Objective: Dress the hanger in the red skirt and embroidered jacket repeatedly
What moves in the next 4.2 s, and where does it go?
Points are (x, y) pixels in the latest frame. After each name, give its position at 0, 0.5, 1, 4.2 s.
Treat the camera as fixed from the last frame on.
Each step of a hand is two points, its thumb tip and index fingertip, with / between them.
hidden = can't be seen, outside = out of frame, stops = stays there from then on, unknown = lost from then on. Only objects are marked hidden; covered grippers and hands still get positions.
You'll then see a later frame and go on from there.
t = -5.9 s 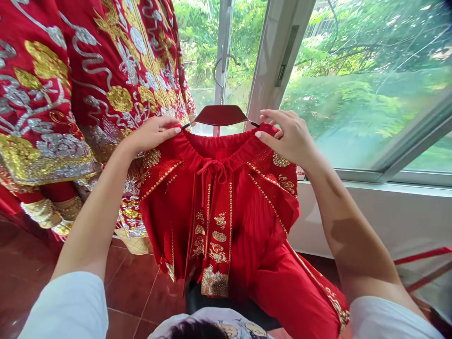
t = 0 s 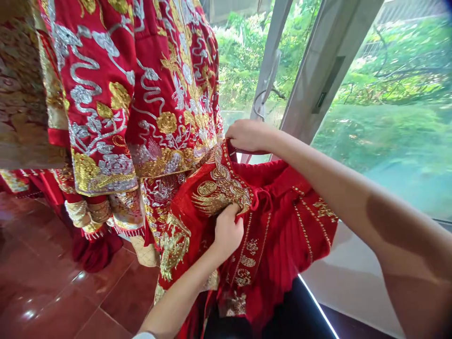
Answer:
red jacket with gold phoenix embroidery: (200, 212) (209, 226) (206, 228) (206, 192)
left hand: (235, 215)/(244, 214) (229, 157)/(226, 153) (231, 158)/(229, 158) (285, 133)/(291, 130)
right hand: (231, 140)/(229, 145) (233, 143)/(230, 144) (295, 111)/(286, 112) (279, 149)/(279, 142)

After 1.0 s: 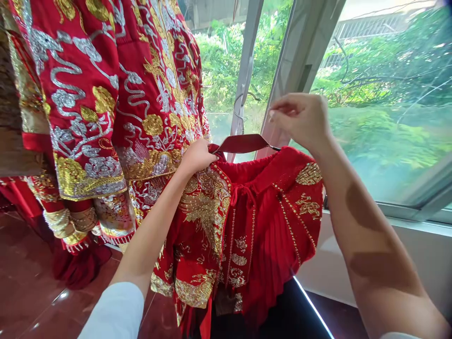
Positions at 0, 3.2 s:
red jacket with gold phoenix embroidery: (196, 226) (196, 192)
left hand: (217, 158)/(216, 157) (264, 133)/(269, 131)
right hand: (269, 113)/(262, 114) (260, 148)/(260, 142)

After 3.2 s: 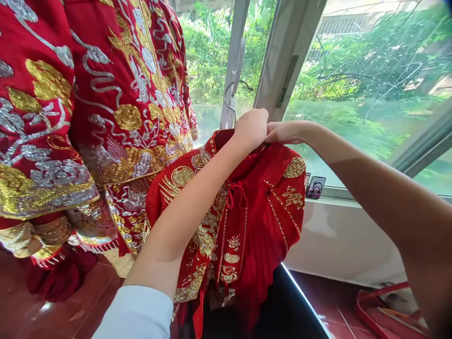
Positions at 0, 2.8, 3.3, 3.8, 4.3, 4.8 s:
red jacket with gold phoenix embroidery: (185, 193) (221, 205) (215, 204) (232, 213) (232, 215) (233, 209)
right hand: (251, 143)/(250, 137) (263, 240)/(274, 209) (294, 210)/(285, 213) (332, 238)/(318, 240) (285, 113)/(270, 123) (253, 122)/(272, 137)

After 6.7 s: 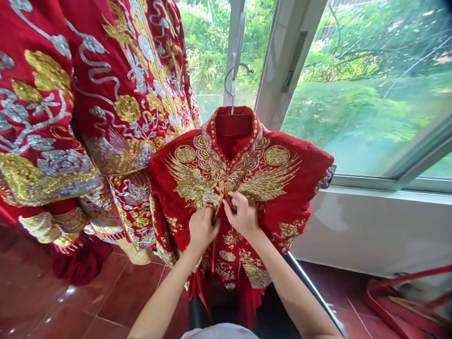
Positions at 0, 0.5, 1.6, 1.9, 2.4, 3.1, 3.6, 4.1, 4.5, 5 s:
red jacket with gold phoenix embroidery: (230, 193) (234, 190) (228, 183) (234, 183) (231, 180) (234, 180) (235, 183) stops
left hand: (217, 213)/(215, 214) (224, 227)/(228, 234) (220, 245)/(223, 245) (207, 263)/(207, 267) (198, 264)/(197, 264) (221, 276)/(215, 277) (220, 278)/(215, 279) stops
right hand: (226, 199)/(227, 186) (217, 199)/(217, 207) (216, 231)/(215, 238) (232, 273)/(233, 272) (248, 279)/(252, 272) (226, 278)/(229, 275) (224, 282)/(228, 284) (223, 281)/(228, 279) (224, 282)/(228, 277) (221, 276)/(229, 274)

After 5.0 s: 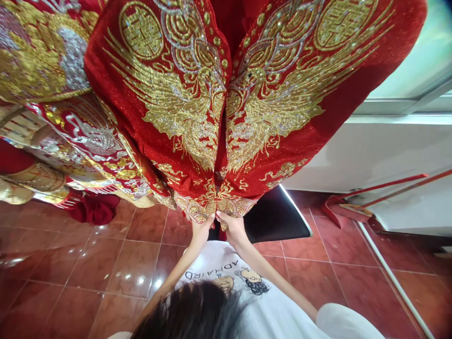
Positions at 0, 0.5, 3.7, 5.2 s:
red jacket with gold phoenix embroidery: (226, 118) hidden (240, 118) (290, 102)
right hand: (216, 212)/(223, 209) (216, 225)/(216, 225) (379, 93)/(379, 105) (344, 87)/(433, 19)

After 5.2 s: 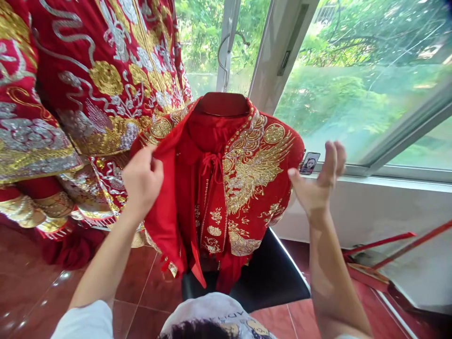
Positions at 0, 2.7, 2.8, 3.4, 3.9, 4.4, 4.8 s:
red jacket with gold phoenix embroidery: (237, 184) (302, 282) stops
red pleated skirt with gold trim: (208, 212) (220, 196) (222, 195) (221, 206) (220, 198) stops
left hand: (154, 159)/(155, 146) (205, 177)/(204, 176) (200, 190)/(201, 191) (214, 185)/(216, 174) (193, 190)/(203, 192) (203, 189)/(205, 192) (189, 180)/(193, 186)
right hand: (287, 166)/(322, 141) (280, 214)/(279, 216) (292, 206)/(293, 203) (228, 170)/(224, 166) (227, 261)/(239, 255) (211, 190)/(209, 194) (211, 221)/(218, 232)

